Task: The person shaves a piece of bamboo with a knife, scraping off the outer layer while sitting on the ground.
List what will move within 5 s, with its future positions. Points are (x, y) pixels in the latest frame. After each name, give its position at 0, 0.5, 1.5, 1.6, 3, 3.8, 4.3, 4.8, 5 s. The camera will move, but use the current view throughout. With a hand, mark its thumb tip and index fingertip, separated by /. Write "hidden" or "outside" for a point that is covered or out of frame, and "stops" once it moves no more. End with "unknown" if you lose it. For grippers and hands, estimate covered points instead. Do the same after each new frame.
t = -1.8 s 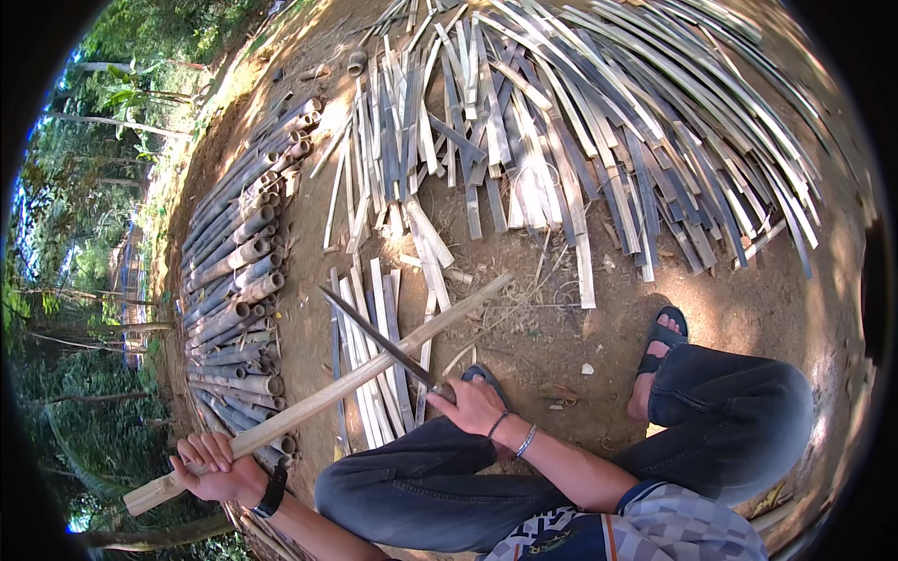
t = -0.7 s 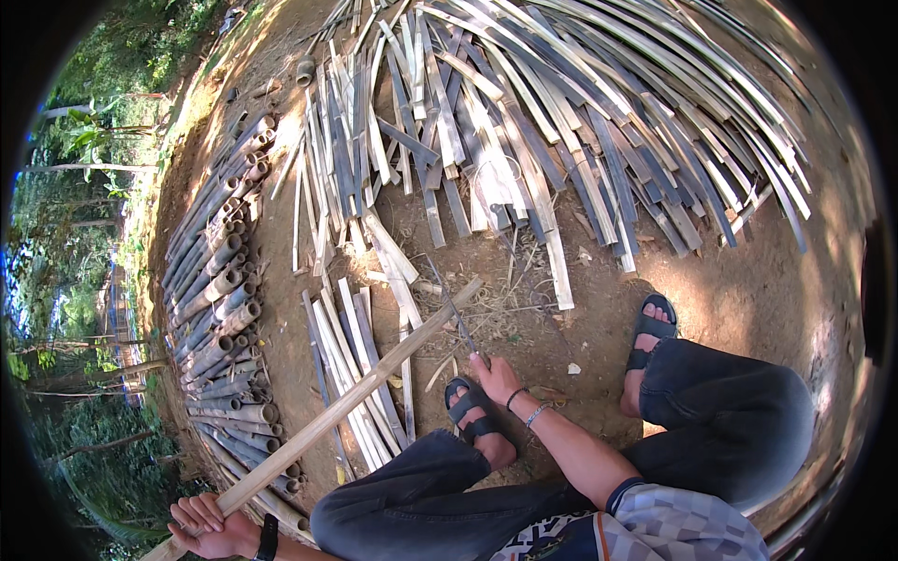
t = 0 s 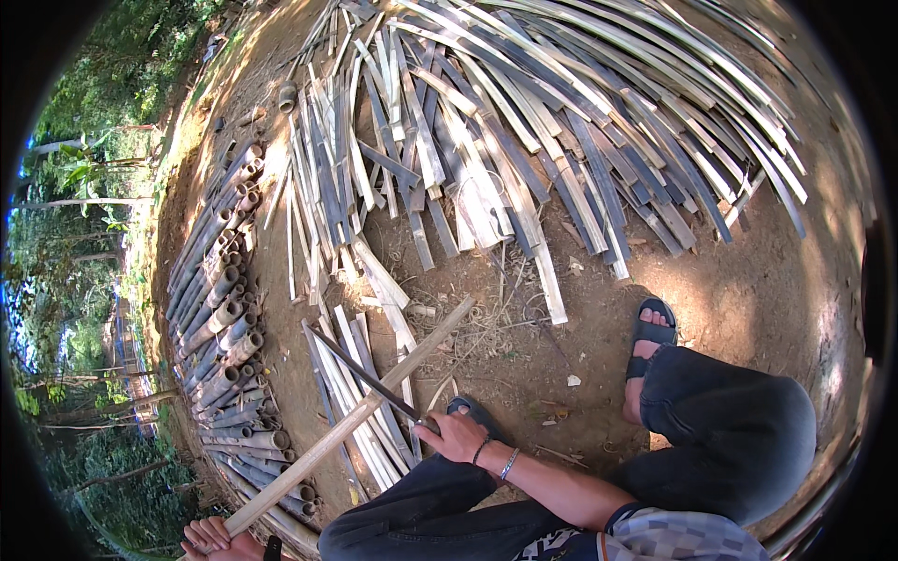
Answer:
long knife: (372, 381) (380, 376) (427, 345) (427, 349) (476, 338) (454, 346) (480, 334) (466, 340) (462, 338)
tan bamboo strip: (354, 417) (351, 417) (344, 419) (344, 420) (343, 416) (346, 416) (337, 414) (341, 419) (337, 425)
right hand: (419, 426)/(435, 422) (427, 413)/(444, 412) (463, 390)/(474, 393) (466, 389)/(477, 393) (481, 382)/(491, 388) (484, 387)/(496, 390) (490, 379)/(504, 385) (489, 376)/(506, 387) (469, 382)/(487, 392)

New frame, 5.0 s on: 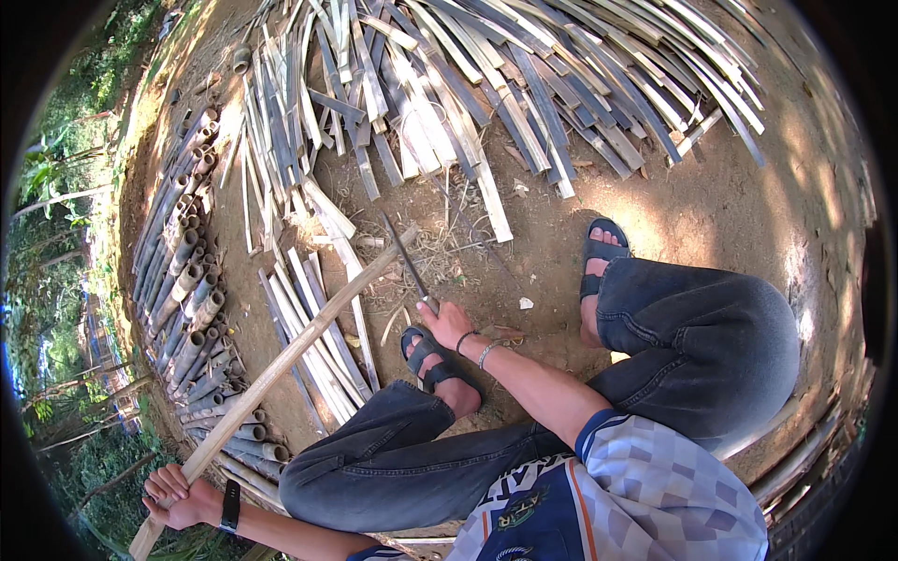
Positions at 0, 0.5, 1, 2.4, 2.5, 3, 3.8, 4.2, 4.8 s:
long knife: (410, 264) (421, 261) (424, 266) (441, 253) (425, 263) (443, 262) (400, 261) (421, 249) (432, 258)
tan bamboo strip: (288, 356) (274, 371) (276, 367) (227, 428) (229, 424) (253, 394) (251, 398) (259, 392) (273, 380)
left hand: (144, 496)/(163, 498) (146, 495)/(168, 498) (143, 492)/(164, 495) (153, 484)/(177, 490) (152, 486)/(177, 491) (151, 488)/(176, 496) (176, 537)/(194, 530) stops
right hand: (418, 307)/(438, 320) (427, 302)/(444, 311) (435, 301)/(454, 316) (454, 284)/(474, 300) (447, 300)/(467, 307) (449, 296)/(467, 311) (424, 292)/(444, 304) (440, 282)/(462, 298) (444, 286)/(466, 299)

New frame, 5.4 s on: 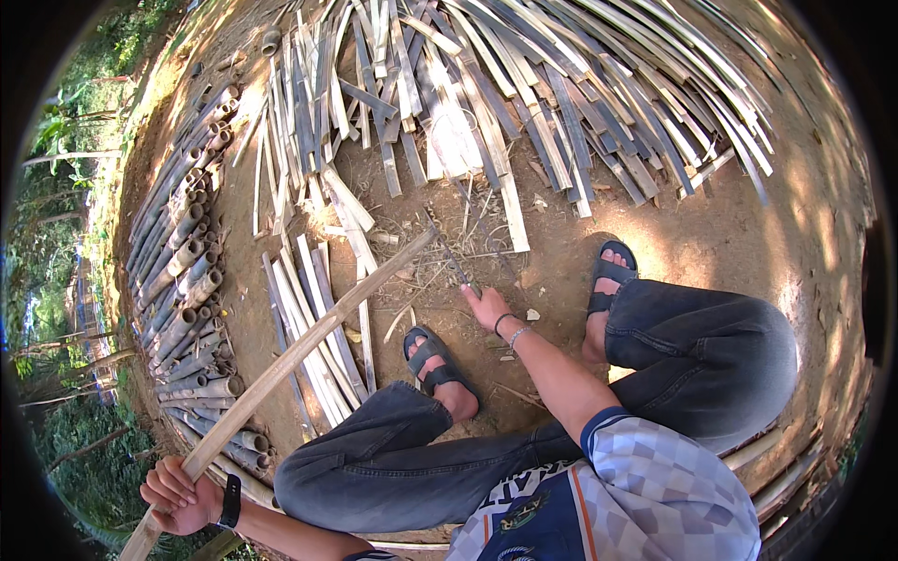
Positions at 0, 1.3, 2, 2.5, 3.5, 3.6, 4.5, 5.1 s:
long knife: (453, 257) (472, 183) (541, 159) (454, 25) (604, 289) (613, 278) (587, 295) (623, 290)
tan bamboo strip: (303, 346) (270, 382) (302, 348) (275, 311) stops
pale bamboo strip: hidden hidden hidden hidden (363, 20) (367, 8) (252, 46) hidden
left hand: (155, 513)/(172, 511) (277, 494)/(278, 482) (299, 444)/(311, 423) (230, 424)/(236, 398) (420, 153)/(402, 143) (430, 128)/(411, 130) (339, 158)/(353, 165) (197, 365)/(232, 361)
right hand: (462, 287)/(479, 305) (478, 230)/(492, 238) (553, 202)/(566, 211) (555, 76)/(572, 59) (698, 341)/(709, 321) (698, 329)/(711, 320) (676, 346)/(690, 313) (685, 337)/(699, 299)

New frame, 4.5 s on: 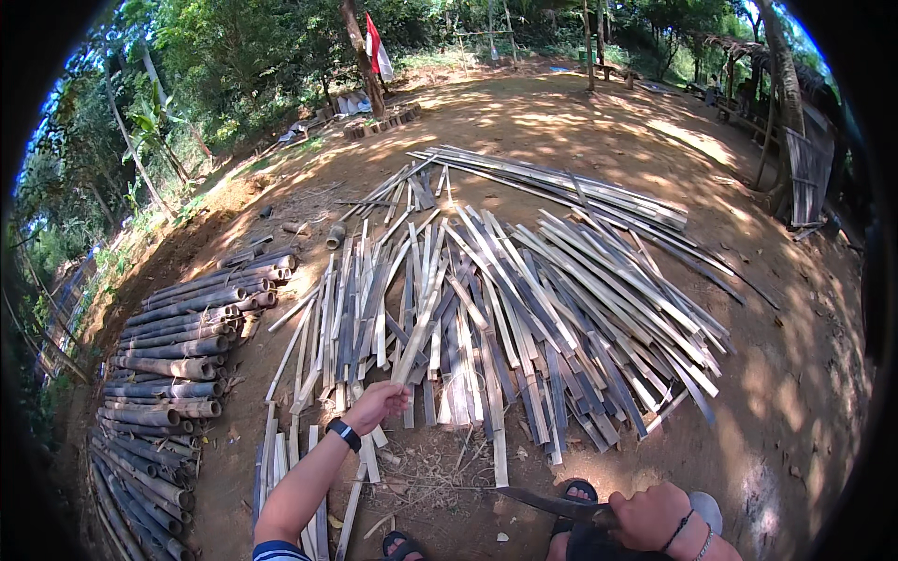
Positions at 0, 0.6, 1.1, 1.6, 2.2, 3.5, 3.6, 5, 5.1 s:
long knife: (554, 505) (582, 504) (575, 510) (577, 519) (573, 510) (581, 474) (585, 471) (597, 432) (616, 426)
pale bamboo strip: (421, 325) (390, 348) (449, 337) (428, 317) (442, 302) hidden hidden hidden hidden
wide pale bamboo strip: (533, 280) (533, 280) (533, 280) (533, 280) (533, 280) (533, 284) (537, 284) (358, 412) (360, 453)
left hand: (399, 385)/(407, 394) (288, 472)/(311, 483) (338, 426)/(354, 433) (418, 379)/(423, 383) (577, 411)/(556, 409) (569, 367)/(573, 345) (574, 368)/(576, 349) outside/(222, 538) outside
right hand: (617, 531)/(628, 510) (628, 528)/(640, 502) (629, 531)/(632, 512) (610, 550)/(633, 525) (620, 533)/(628, 528) (636, 514)/(648, 500) (640, 516)/(654, 504) (632, 480)/(652, 453) (636, 471)/(655, 443)

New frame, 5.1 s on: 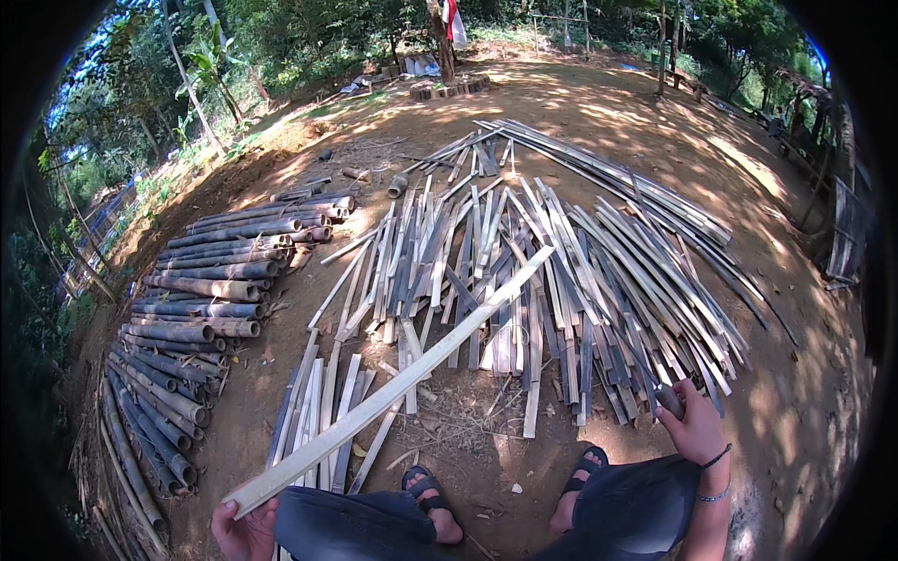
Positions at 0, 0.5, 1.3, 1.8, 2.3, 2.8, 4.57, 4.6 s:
long knife: (647, 372) (616, 376) (453, 378) (424, 397) (433, 400) (421, 385) stops
wide pale bamboo strip: (414, 372) (364, 471) (305, 374) (310, 333) (302, 352) (284, 345) (292, 341) (293, 341)
left hand: (225, 502)/(248, 482) outside (119, 321)/(154, 278) (164, 233)/(219, 215) (136, 241)/(177, 264) (119, 260)/(187, 263) (125, 242)/(193, 253) (125, 243)/(193, 256)
right hand: (659, 414)/(676, 394) (645, 419)/(659, 400) (469, 452)/(486, 449) (430, 455)/(438, 457) (432, 448)/(438, 458) (437, 441)/(436, 463) (447, 438)/(447, 463) (445, 439)/(444, 465)

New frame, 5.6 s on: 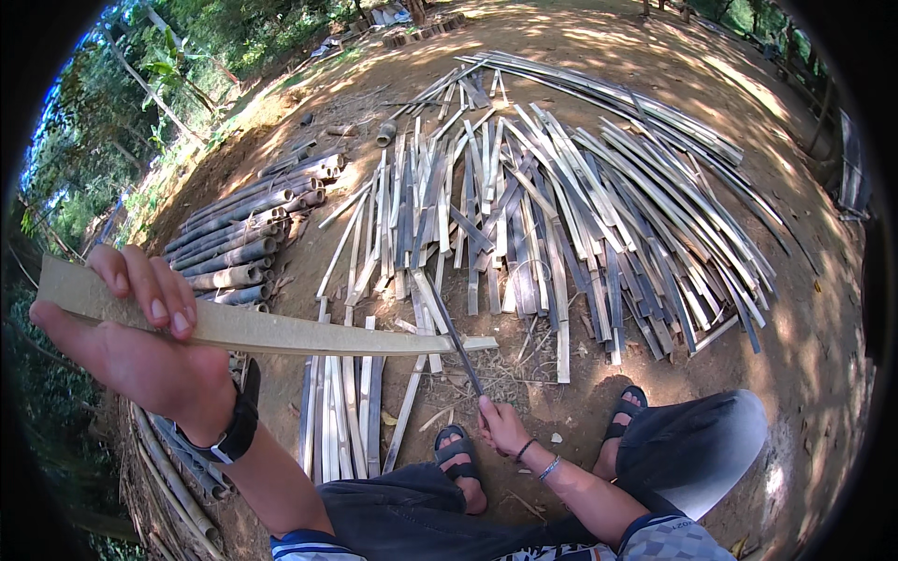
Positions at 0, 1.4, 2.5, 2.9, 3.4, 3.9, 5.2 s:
long knife: (457, 344) (449, 347) (443, 346) (442, 347) (473, 354) (480, 354) (474, 363)
wide pale bamboo strip: (292, 337) (329, 340) (335, 338) (336, 339) (342, 336) stops
left hand: (44, 302)/(118, 285) (49, 295)/(114, 290) (55, 291)/(110, 292) (56, 289)/(110, 291) (54, 283)/(108, 288) stops
right hand: (482, 397)/(480, 429) (480, 394)/(482, 425) (471, 402)/(475, 429) (470, 406)/(472, 429) (489, 395)/(489, 421) (489, 391)/(494, 417) (486, 400)/(486, 421)

